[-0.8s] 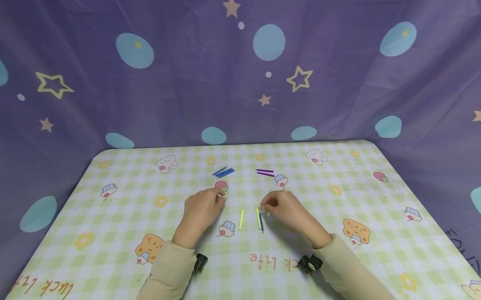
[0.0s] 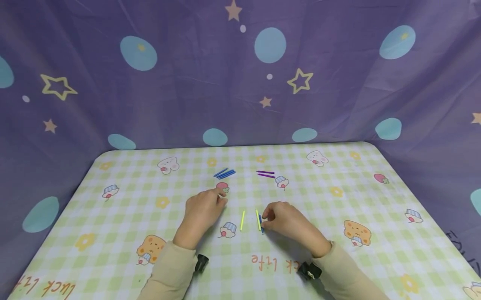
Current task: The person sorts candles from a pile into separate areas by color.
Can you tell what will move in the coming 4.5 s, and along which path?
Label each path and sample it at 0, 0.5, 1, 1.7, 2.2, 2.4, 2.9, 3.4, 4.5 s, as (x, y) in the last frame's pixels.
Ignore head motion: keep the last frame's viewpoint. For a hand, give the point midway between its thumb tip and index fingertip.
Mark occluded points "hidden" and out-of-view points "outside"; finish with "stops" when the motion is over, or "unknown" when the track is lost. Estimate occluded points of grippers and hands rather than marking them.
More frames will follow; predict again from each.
blue candle: (262, 223) (264, 220) (265, 220) (269, 219) (267, 213) (261, 206) (245, 192) (236, 187) (227, 179)
right hand: (257, 223) (258, 223) (261, 223) (265, 223) (263, 217) (257, 208) (240, 193) (232, 188) (225, 177)

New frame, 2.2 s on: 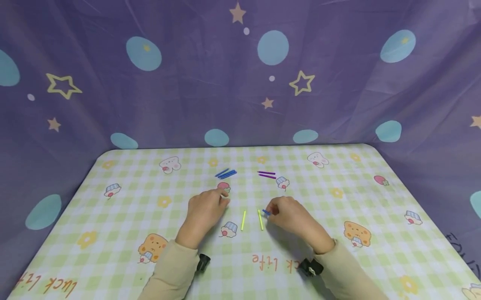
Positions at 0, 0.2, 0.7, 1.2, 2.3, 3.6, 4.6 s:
blue candle: (268, 213) (263, 206) (246, 192) (238, 187) (229, 179) stops
left hand: (223, 197) (224, 197) (223, 197) (223, 197) (222, 198) (238, 215) (228, 220)
right hand: (264, 217) (259, 208) (242, 193) (233, 188) (226, 177) (253, 206) (264, 220)

